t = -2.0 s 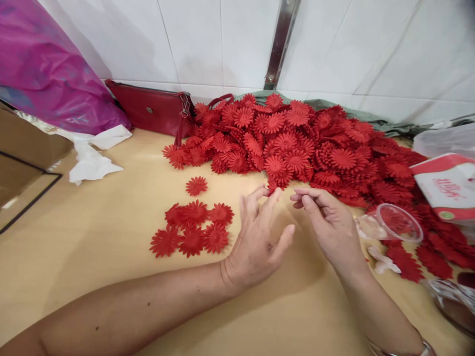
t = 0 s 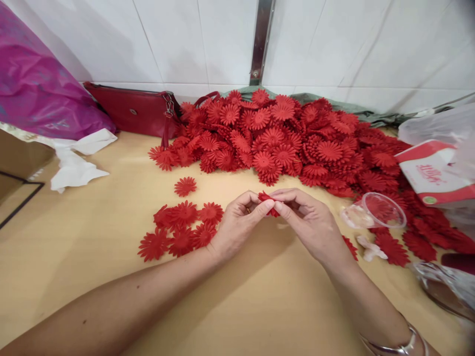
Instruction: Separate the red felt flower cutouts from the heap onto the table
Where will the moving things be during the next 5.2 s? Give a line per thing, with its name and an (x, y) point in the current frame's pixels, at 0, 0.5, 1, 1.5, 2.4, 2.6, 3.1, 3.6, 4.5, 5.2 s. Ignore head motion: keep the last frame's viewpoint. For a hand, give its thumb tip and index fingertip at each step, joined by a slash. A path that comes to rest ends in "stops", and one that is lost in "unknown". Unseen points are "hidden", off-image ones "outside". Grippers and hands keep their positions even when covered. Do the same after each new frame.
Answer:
stack of red felt flowers: (270, 204) (279, 200) (272, 203) (274, 205) (271, 200) (272, 202) (281, 196) (298, 191) (282, 196) (298, 192)
red felt flower cutout: hidden hidden hidden hidden hidden hidden hidden (267, 199) (216, 219) (216, 219)
red felt flower cutout: hidden hidden hidden hidden hidden hidden hidden hidden (269, 201) (277, 207)
left hand: (277, 203)/(269, 212) (282, 211)/(281, 206) (278, 206)/(273, 209) (271, 209)/(269, 208) (268, 206)/(270, 204) (272, 208)/(271, 208) (271, 207)/(270, 206) (268, 201)/(268, 204) (273, 207)/(272, 205) (279, 212)/(274, 211)
right hand: (275, 204)/(272, 202) (284, 198)/(279, 201) (277, 203)/(275, 204) (301, 184)/(300, 191) (287, 196)/(282, 192) (278, 203)/(277, 201) (294, 188)/(295, 197) (302, 189)/(305, 184) (284, 190)/(284, 200) (298, 184)/(304, 191)

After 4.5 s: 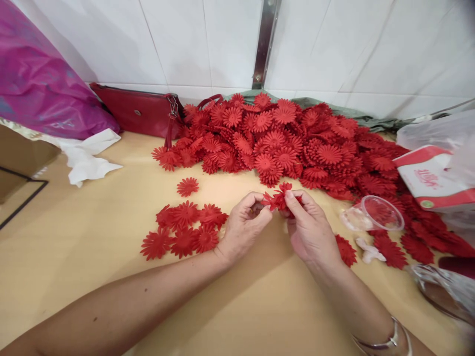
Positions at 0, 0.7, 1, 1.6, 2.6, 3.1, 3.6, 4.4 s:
stack of red felt flowers: (283, 198) (298, 194) (297, 194) (273, 204) (287, 203) (282, 205) (283, 204) (304, 188)
red felt flower cutout: (270, 202) (278, 208) (261, 205) (228, 199) stops
right hand: (285, 192)/(284, 201) (299, 186)/(304, 193) (303, 185)/(303, 192) (283, 202)/(274, 199) (278, 202)/(277, 195) (275, 206)/(271, 196) (279, 202)/(278, 199) (304, 187)/(301, 189)

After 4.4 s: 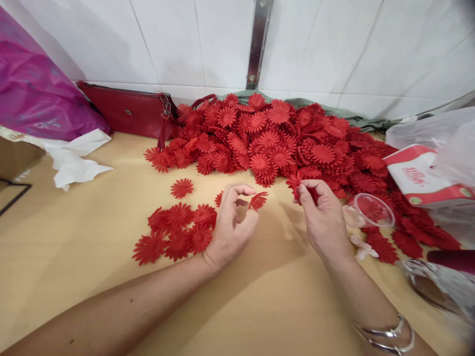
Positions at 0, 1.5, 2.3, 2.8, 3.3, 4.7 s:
stack of red felt flowers: (298, 188) (284, 205) (282, 201) (280, 202) (302, 186) (286, 201)
red felt flower cutout: (220, 200) (220, 200) (220, 200) (220, 200) (220, 200) (182, 212)
red felt flower cutout: (258, 201) (257, 201) hidden hidden (247, 207) hidden
red felt flower cutout: hidden hidden hidden hidden (289, 221) (205, 174)
left hand: (256, 208)/(255, 195) (271, 202)/(267, 212) (270, 205)/(269, 201) (274, 207)/(270, 207) (284, 223)/(281, 224) (216, 177)/(213, 165)
right hand: (299, 186)/(296, 188) (271, 208)/(267, 199) (280, 199)/(279, 200) (278, 201)/(274, 205) (296, 189)/(299, 196) (282, 194)/(278, 187)

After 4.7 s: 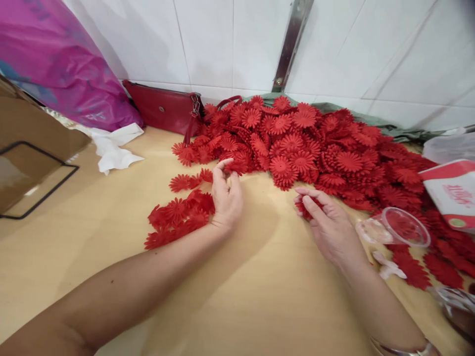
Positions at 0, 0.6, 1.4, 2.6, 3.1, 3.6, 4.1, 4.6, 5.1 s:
stack of red felt flowers: (307, 206) (300, 205) (301, 207) (320, 199) (302, 203) (301, 205) (299, 210) (301, 208) (300, 206)
red felt flower cutout: (227, 170) (285, 200) (286, 202) (272, 194) stops
left hand: (238, 174)/(235, 162) (282, 197)/(281, 192) (295, 203)/(287, 209) (264, 199)/(257, 191) (288, 201)/(282, 209) (292, 203)/(290, 209) (294, 207)/(292, 219) (296, 215)/(296, 217) (298, 208)/(293, 212)
right hand: (303, 198)/(298, 190) (291, 205)/(294, 199) (291, 208)/(287, 200) (313, 198)/(308, 191) (295, 207)/(292, 193) (290, 210)/(290, 197) (294, 206)/(293, 206) (299, 202)/(295, 208) (298, 204)/(294, 205)

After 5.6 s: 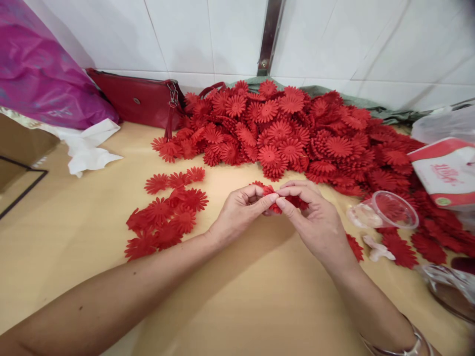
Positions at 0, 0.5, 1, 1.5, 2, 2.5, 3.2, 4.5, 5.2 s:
stack of red felt flowers: (286, 202) (292, 196) (320, 179) (298, 193) (311, 190) (290, 199) (286, 199) (292, 196) (293, 195)
red felt flower cutout: (257, 187) (257, 187) (257, 187) (257, 187) (217, 176) (221, 176) stops
red felt flower cutout: hidden hidden (302, 244) (230, 215) (207, 206) (211, 207) stops
red felt flower cutout: hidden hidden hidden (311, 269) (255, 177) (279, 198) (271, 198) (280, 194) (233, 189)
left hand: (283, 196)/(275, 204) (287, 206)/(285, 204) (298, 243)/(297, 245) (304, 266)/(307, 270) (257, 184)/(252, 186) (280, 201)/(279, 202) (280, 195)/(273, 203) (283, 199)/(278, 202) (272, 200)/(271, 192)
right hand: (279, 199)/(277, 196) (289, 194)/(287, 199) (315, 181)/(315, 183) (297, 189)/(288, 177) (306, 184)/(301, 173) (285, 198)/(281, 195) (282, 200)/(275, 192) (289, 192)/(289, 194) (290, 195)/(284, 191)

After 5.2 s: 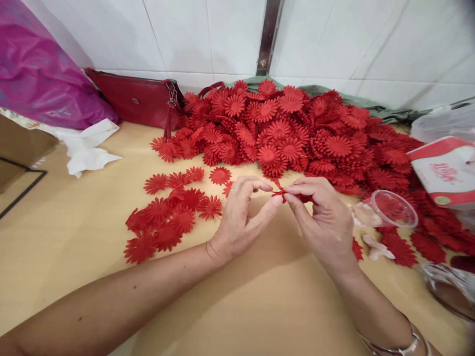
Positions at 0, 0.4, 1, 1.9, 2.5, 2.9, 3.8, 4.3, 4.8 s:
stack of red felt flowers: (292, 195) (295, 194) (298, 196) (306, 183) (291, 194) (291, 198) (302, 196) (292, 198) (294, 190)
red felt flower cutout: hidden (274, 190) (275, 194) (280, 193) (280, 192) (275, 195) (268, 194) (278, 196) (232, 170)
left hand: (271, 200)/(270, 191) (275, 194)/(268, 199) (279, 195)/(270, 202) (278, 193)/(273, 201) (275, 190)/(277, 198) (282, 199)/(278, 199) (279, 193)/(268, 204) (281, 198)/(282, 202) (242, 185)/(230, 175)
right hand: (289, 195)/(284, 191) (292, 190)/(284, 178) (286, 195)/(287, 182) (305, 185)/(304, 188) (293, 189)/(284, 190) (286, 195)/(286, 201) (285, 197)/(285, 188) (286, 195)/(284, 198) (290, 191)/(284, 183)

